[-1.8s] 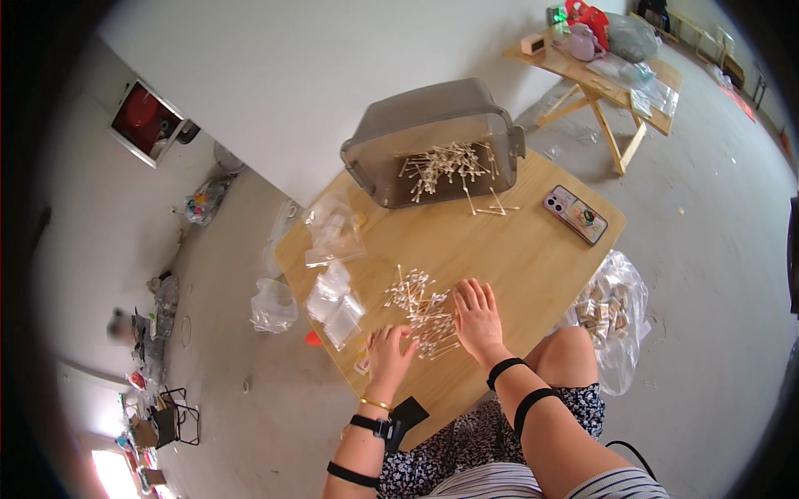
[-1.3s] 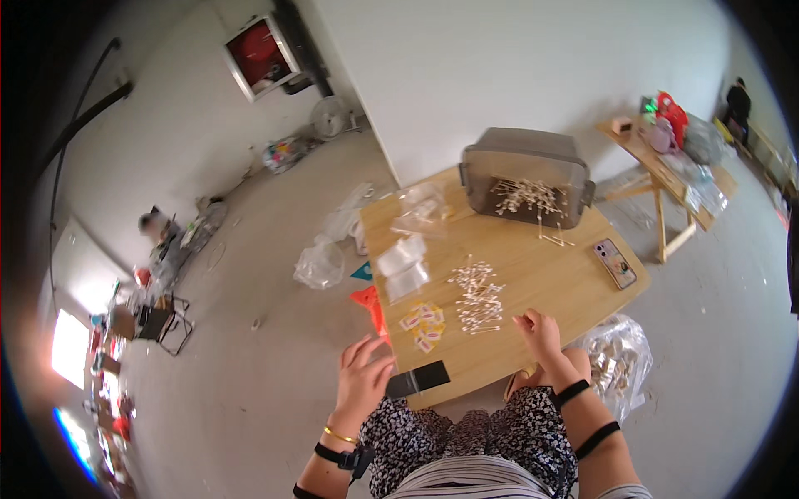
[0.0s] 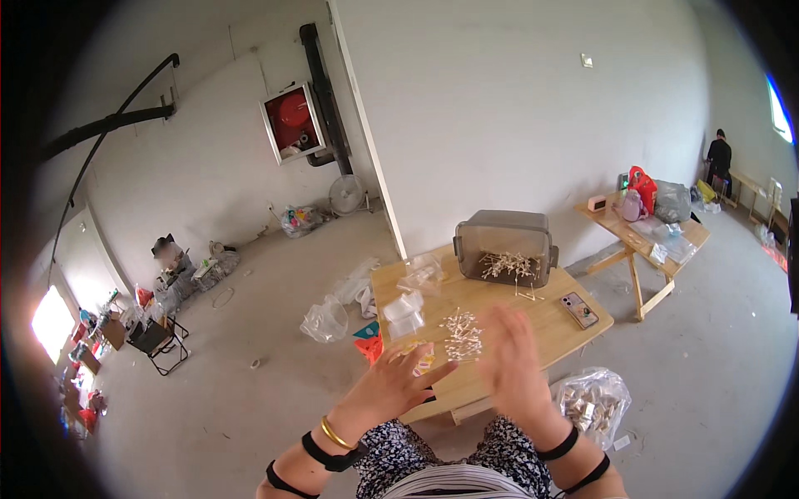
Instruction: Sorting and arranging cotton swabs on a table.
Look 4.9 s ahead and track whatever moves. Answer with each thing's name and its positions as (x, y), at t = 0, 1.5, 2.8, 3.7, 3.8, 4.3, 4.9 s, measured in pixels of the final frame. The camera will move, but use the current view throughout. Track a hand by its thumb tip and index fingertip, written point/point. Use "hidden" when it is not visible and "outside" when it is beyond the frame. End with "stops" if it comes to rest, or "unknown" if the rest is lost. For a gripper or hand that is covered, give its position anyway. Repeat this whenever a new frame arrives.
left hand: (429, 392)/(451, 363) outside (368, 446)/(364, 441) (350, 458)/(346, 453) (361, 445)/(357, 439) (390, 419)/(390, 413) (363, 419)/(357, 409)
right hand: (474, 358)/(477, 325) (509, 393)/(514, 384) (551, 416)/(556, 415) (590, 381)/(593, 380) (607, 366)/(609, 365) (701, 349)/(698, 346) (582, 333)/(577, 336)

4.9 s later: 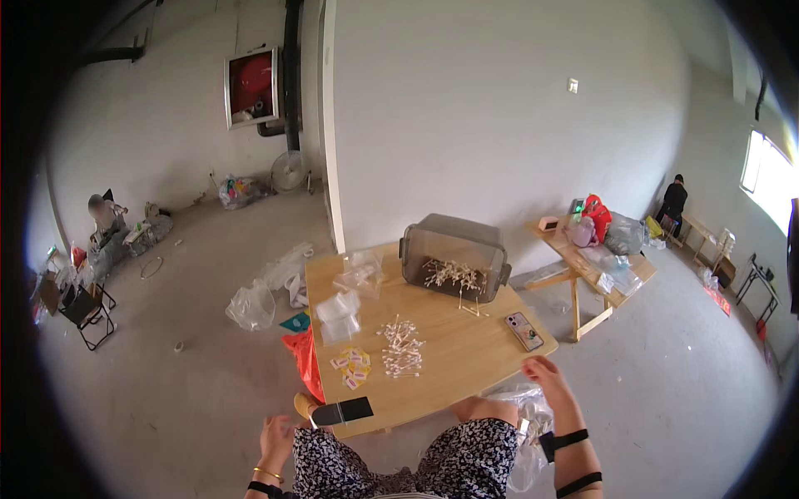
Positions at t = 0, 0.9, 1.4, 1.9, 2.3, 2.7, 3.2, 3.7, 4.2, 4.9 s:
left hand: (290, 432)/(283, 421) (409, 390)/(398, 366) (410, 394)/(397, 368) (410, 390)/(401, 363) (410, 388)/(402, 365) (409, 393)/(406, 373) (403, 395)/(400, 371) (410, 392)/(396, 363) (409, 401)/(394, 367) unknown
right hand: (527, 361)/(522, 362) (412, 365)/(405, 357) (414, 363)/(409, 359) (417, 364)/(413, 358) (419, 369)/(417, 366) (417, 370)/(414, 368) (400, 367)/(395, 362) (433, 372)/(442, 360) (428, 373)/(438, 362) (426, 373)/(437, 361)

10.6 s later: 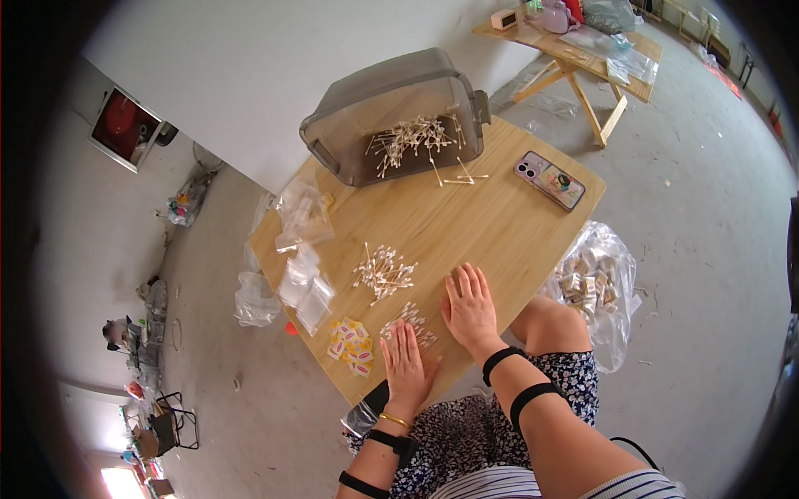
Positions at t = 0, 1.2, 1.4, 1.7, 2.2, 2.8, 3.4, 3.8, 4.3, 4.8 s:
left hand: (441, 360)/(409, 326) (453, 374)/(421, 338) (448, 372)/(406, 331) (437, 349)/(387, 297) (447, 343)/(406, 311) (441, 337)/(401, 306) (438, 333)/(401, 303) (431, 339)/(402, 308) (423, 356)/(393, 332) (463, 365)/(424, 339)
right hand: (443, 298)/(450, 274) (444, 298)/(451, 274) (445, 298)/(451, 274) (448, 299)/(454, 274) (448, 298)/(455, 273) (449, 297)/(455, 273) (448, 297)/(455, 274) (451, 296)/(455, 273) (447, 326)/(435, 308) (458, 332)/(445, 313)

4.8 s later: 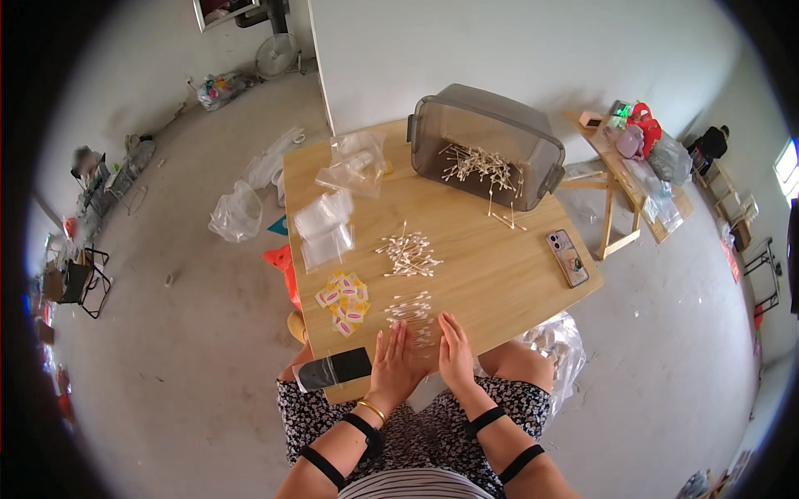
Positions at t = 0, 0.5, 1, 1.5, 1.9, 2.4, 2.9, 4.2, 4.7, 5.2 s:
left hand: (431, 368)/(409, 329) (433, 364)/(410, 325) (433, 354)/(410, 314) (432, 356)/(416, 317) (436, 362)/(417, 321) (436, 364)/(416, 322) (419, 361)/(402, 313) (417, 312)/(392, 283) (399, 290)/(390, 265) (398, 300)/(393, 297)
right hand: (444, 337)/(441, 315) (450, 338)/(447, 318) (443, 323)/(446, 304) (425, 323)/(424, 301) (461, 325)/(462, 309) (453, 328)/(455, 311) (438, 328)/(435, 310) (404, 311)/(404, 286) (432, 289)/(432, 266) (428, 285)/(427, 274)

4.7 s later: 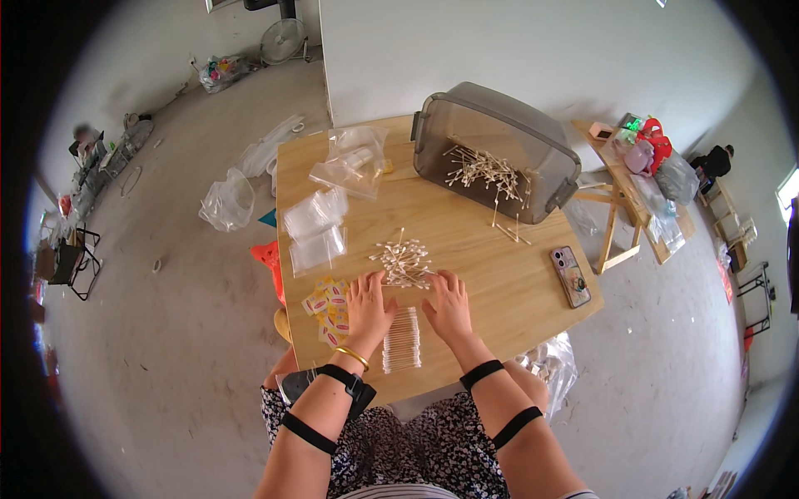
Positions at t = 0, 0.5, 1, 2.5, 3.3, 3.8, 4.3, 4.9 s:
bunch of cotton swabs: (406, 276) (404, 286) (402, 291) (400, 299) (397, 296) (397, 296) (398, 296) (396, 287)
left hand: (392, 300)/(384, 273) (389, 310)/(384, 306) (395, 308)/(389, 282) (402, 309)/(395, 283) (403, 310)/(389, 285) unknown
right hand: (427, 300)/(429, 277) (422, 295)/(422, 284) (410, 302)/(417, 276) (446, 318)/(467, 294) (437, 319)/(464, 297) stops

